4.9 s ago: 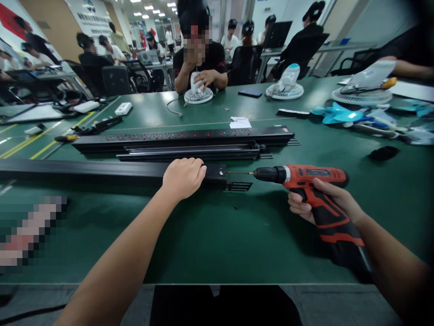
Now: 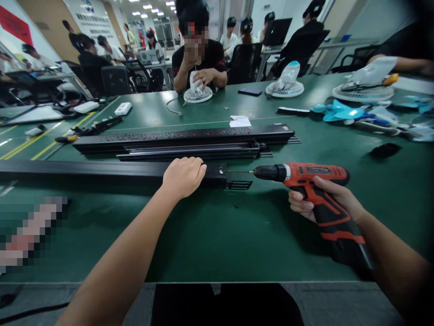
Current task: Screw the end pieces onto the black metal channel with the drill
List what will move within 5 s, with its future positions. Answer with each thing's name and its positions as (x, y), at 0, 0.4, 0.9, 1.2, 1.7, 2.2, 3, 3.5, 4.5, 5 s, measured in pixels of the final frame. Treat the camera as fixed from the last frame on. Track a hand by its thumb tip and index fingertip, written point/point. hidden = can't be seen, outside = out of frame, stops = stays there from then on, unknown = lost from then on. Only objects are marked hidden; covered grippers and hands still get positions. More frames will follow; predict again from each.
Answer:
right hand: (314, 179)/(293, 184) (314, 178)/(294, 184) (317, 180)/(295, 184) (318, 179)/(294, 184) (313, 182)/(298, 189) (313, 182)/(300, 189) (313, 182)/(299, 189) (313, 182)/(300, 191) (313, 181)/(300, 190) (314, 185)/(294, 185)

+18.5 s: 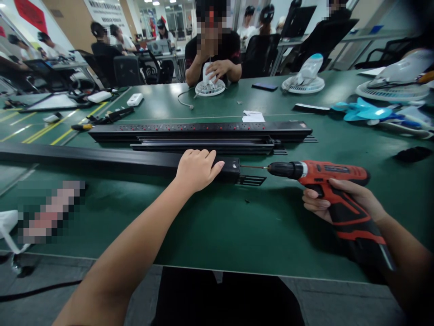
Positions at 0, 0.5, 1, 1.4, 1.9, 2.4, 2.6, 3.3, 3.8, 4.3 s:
left hand: (221, 162)/(215, 154) (226, 168)/(213, 161) stops

